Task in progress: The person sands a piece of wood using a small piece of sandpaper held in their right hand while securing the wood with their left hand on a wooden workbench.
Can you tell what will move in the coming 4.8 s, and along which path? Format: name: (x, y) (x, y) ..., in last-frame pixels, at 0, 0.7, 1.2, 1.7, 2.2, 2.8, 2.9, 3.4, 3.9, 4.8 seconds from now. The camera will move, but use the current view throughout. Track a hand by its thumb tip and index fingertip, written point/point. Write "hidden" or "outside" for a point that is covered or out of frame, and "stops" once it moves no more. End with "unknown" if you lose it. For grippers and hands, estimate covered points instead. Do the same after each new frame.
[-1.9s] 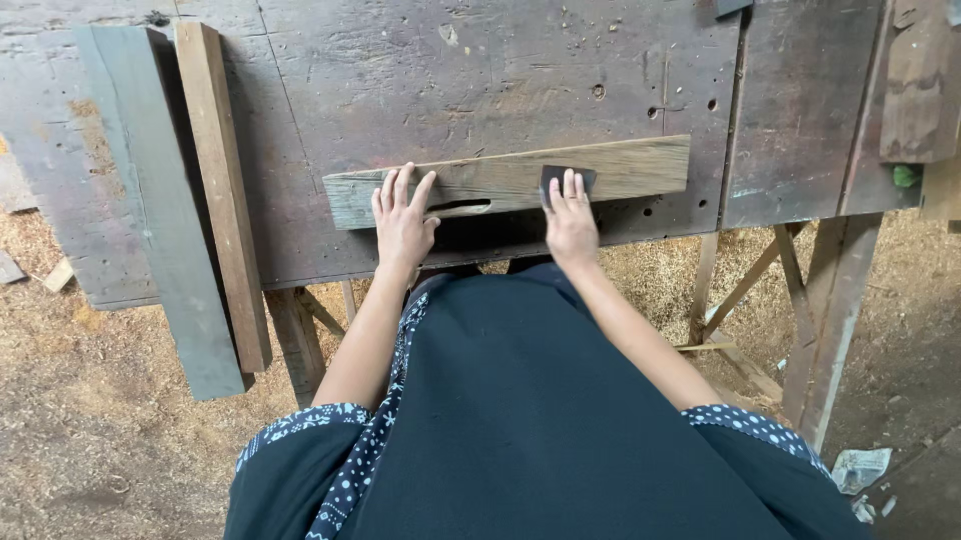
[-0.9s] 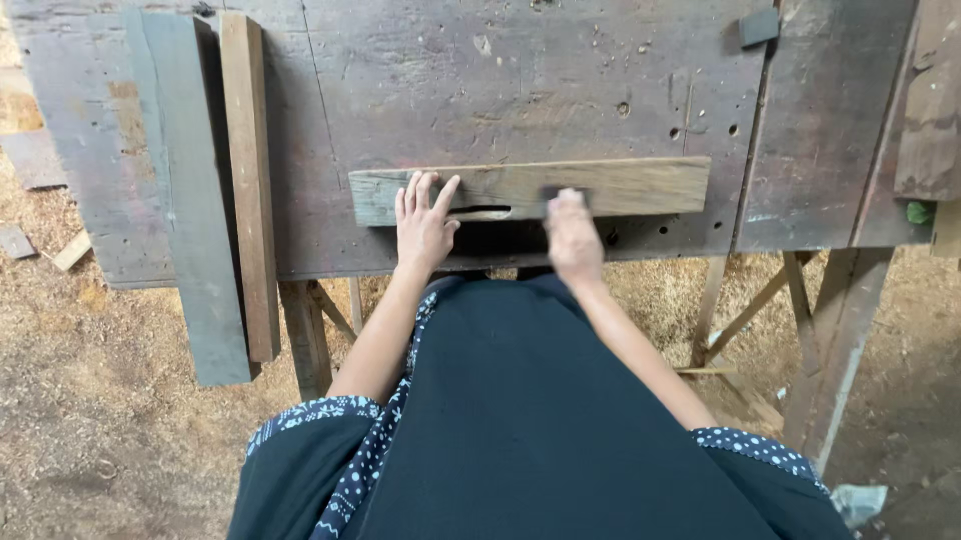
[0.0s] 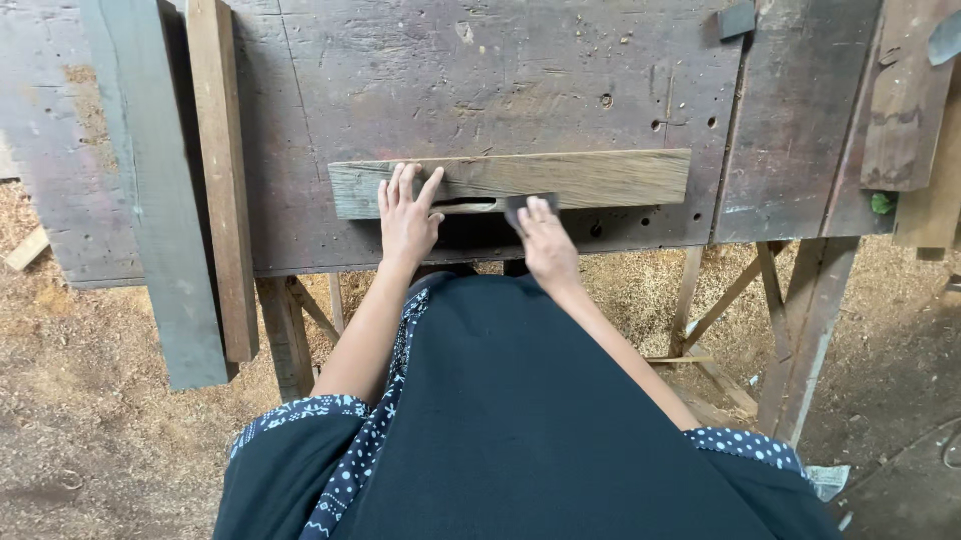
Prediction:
small dark sandpaper piece: (529, 210) (523, 170) (594, 156) (601, 167) (581, 160) (535, 173) (512, 180) (524, 169) (477, 156) (432, 153)
wooden beam with a slot: (509, 183) (511, 185) (510, 187) (492, 182) (467, 181) (497, 185) (500, 183) (499, 178) (516, 169) (516, 161)
left hand: (439, 218)/(439, 168) (439, 220)/(439, 172) (439, 221)/(439, 172) (443, 213)/(428, 170) (424, 205)/(404, 167) (426, 217)/(416, 170) (422, 220)/(417, 172) (418, 213)/(405, 168) (406, 210)/(385, 166) (400, 219)/(377, 167)
right hand: (527, 230)/(529, 208) (522, 186)/(521, 166) (567, 167)/(572, 151) (577, 180)/(586, 163) (564, 182)/(571, 162) (520, 193)/(527, 167) (507, 206)/(505, 178) (509, 195)/(506, 170) (473, 186)/(459, 157) (444, 183)/(421, 157)

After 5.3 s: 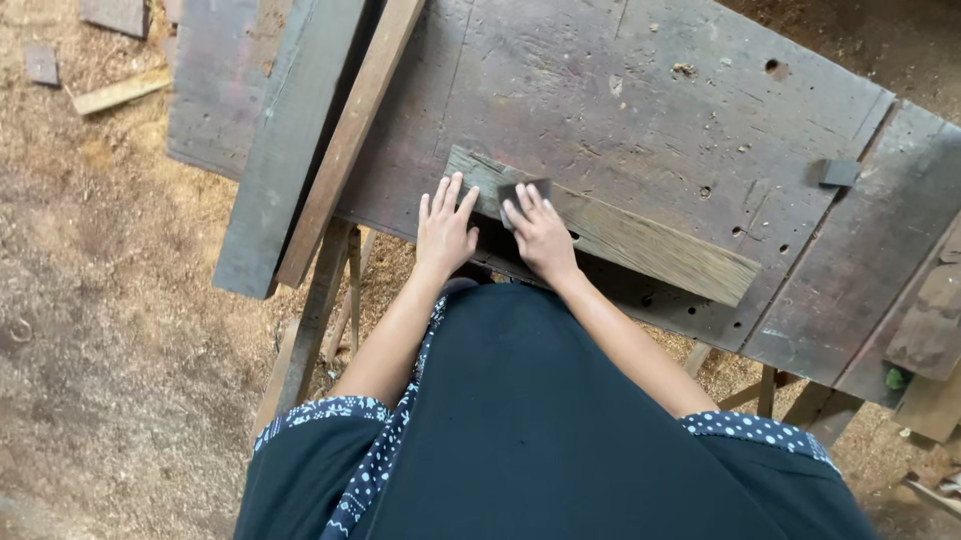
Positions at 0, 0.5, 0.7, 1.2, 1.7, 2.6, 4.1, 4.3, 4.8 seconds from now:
small dark sandpaper piece: (524, 197) (549, 209) (556, 199) (533, 211) (655, 261) (585, 247) (609, 278) (684, 294) (689, 286)
wooden beam with a slot: (599, 228) (593, 229) (598, 228) (604, 231) (602, 233) (596, 239) (591, 246) (590, 248) (581, 246)
left hand: (473, 231)/(474, 185) (475, 236)/(485, 181) (475, 236)/(488, 183) (474, 236)/(483, 178) (475, 243)/(484, 182) (474, 246)/(490, 186) (483, 244)/(502, 198) (483, 245)/(504, 198) (473, 240)/(510, 197)
right hand: (520, 224)/(510, 200) (543, 239)/(537, 210) (532, 228)/(533, 198) (522, 245)/(516, 216) (628, 269)/(641, 253) (572, 268)/(577, 241) (593, 294)/(596, 273) (665, 283)/(677, 276) (669, 284)/(676, 277)

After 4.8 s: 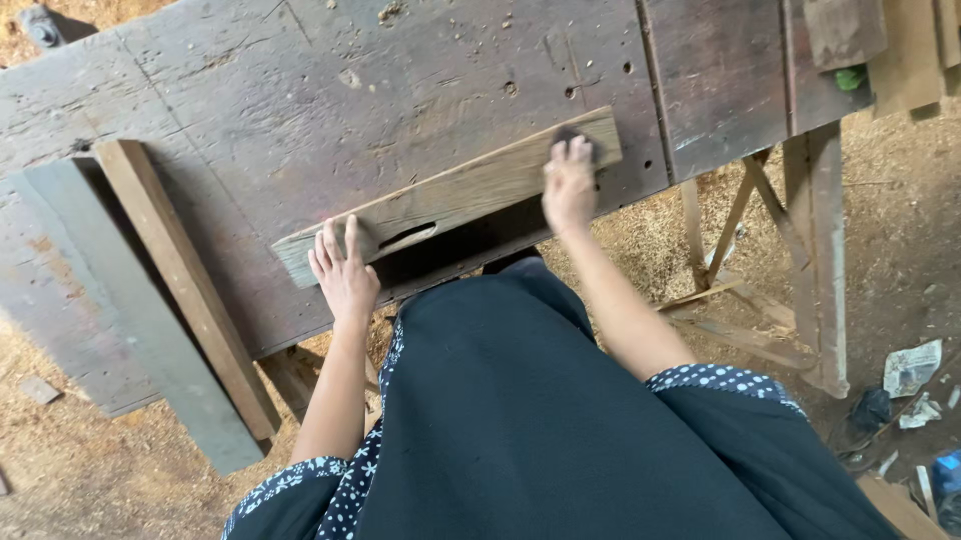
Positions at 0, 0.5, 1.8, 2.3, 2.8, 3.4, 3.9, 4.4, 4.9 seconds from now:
small dark sandpaper piece: (572, 147) (510, 179) (501, 179) (505, 156) (490, 168) (441, 189) (438, 179) (414, 190) (435, 201)
left hand: (361, 269)/(349, 216) (387, 253)/(363, 217) (389, 263)/(362, 202) (392, 259)/(363, 198) (394, 258)/(355, 196) (358, 266)/(330, 209) (364, 267)/(323, 222) stops
right hand: (552, 162)/(557, 148) (498, 207)/(494, 186) (505, 207)/(494, 185) (495, 193)/(482, 175) (477, 204)/(469, 181) (457, 218)/(439, 199) (438, 206)/(424, 186) (427, 217)/(408, 198) (446, 228)/(424, 207)

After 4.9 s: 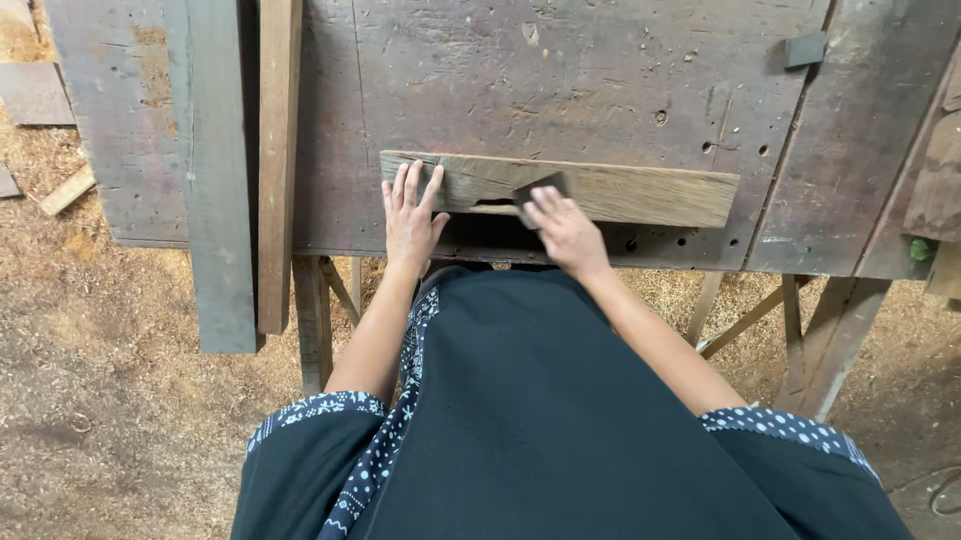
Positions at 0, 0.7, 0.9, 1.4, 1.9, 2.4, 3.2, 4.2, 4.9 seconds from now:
small dark sandpaper piece: (542, 195) (576, 168) (504, 183) (533, 197) (572, 196) (621, 220) (646, 200) (562, 196) (544, 202)
wooden beam with a slot: (557, 189) (560, 188) (566, 185) (569, 189) (570, 186) (569, 198) (580, 191) (575, 192) (571, 195)
left hand: (446, 219)/(439, 167) (424, 210)/(442, 151) (425, 212)/(446, 151) (425, 216)/(444, 155) stops
right hand: (539, 223)/(529, 196) (557, 186)/(559, 167) (496, 217)/(493, 198) (517, 224)/(521, 207) (560, 221)/(557, 200) (598, 233)/(602, 216) (616, 220)/(621, 202) (563, 224)/(558, 208) (536, 233)/(532, 214)

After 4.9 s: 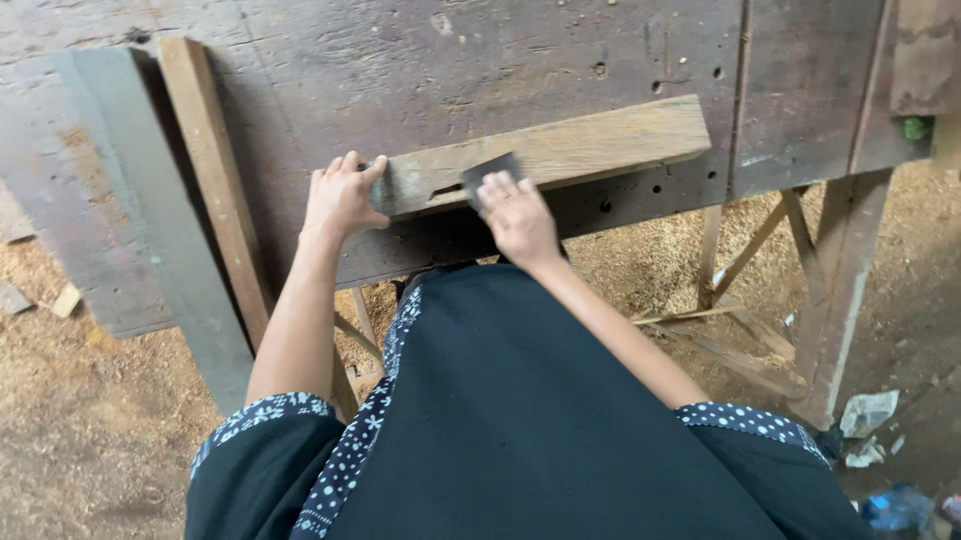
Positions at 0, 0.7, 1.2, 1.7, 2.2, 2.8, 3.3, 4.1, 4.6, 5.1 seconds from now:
small dark sandpaper piece: (493, 175) (596, 175) (673, 139) (664, 138) (581, 143) (525, 167) (515, 146) (486, 143) (474, 169) (505, 145)
wooden beam with a slot: (521, 160) (526, 157) (520, 158) (528, 169) (506, 173) (502, 170) stops
left hand: (381, 224)/(382, 157) (370, 225)/(372, 160) (368, 228)/(371, 163) (379, 233)/(381, 167) (381, 238)/(369, 173) (378, 234)/(370, 173) (370, 229)/(368, 168) (376, 228)/(375, 170) stops
right hand: (492, 210)/(483, 191) (594, 198)/(595, 179) (636, 147)/(634, 138) (630, 140)/(628, 140) (555, 165)/(553, 163) (525, 190)/(516, 175) (506, 168)/(497, 151) (478, 177)/(469, 152) (477, 184)/(460, 158) (501, 176)/(491, 153)

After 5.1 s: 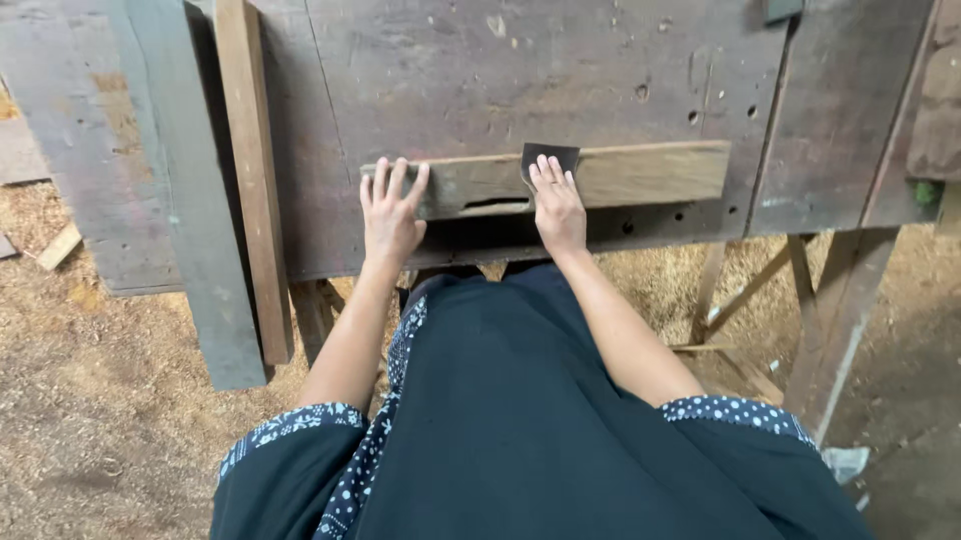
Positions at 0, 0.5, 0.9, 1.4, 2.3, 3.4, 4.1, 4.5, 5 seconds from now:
small dark sandpaper piece: (550, 162) (552, 201) (553, 193) (535, 148) (515, 170) (480, 170) (473, 163) (476, 172) (508, 150)
wooden beam with a slot: (547, 180) (542, 181) (549, 177) (538, 181) (544, 174) (561, 167) stops
right hand: (541, 191)/(535, 167) (546, 215)/(538, 192) (544, 220)/(538, 194) (528, 179)/(520, 155) (512, 202)/(501, 178) (483, 202)/(469, 180) (473, 193)/(461, 166) (479, 199)/(464, 176) (512, 181)/(497, 156)

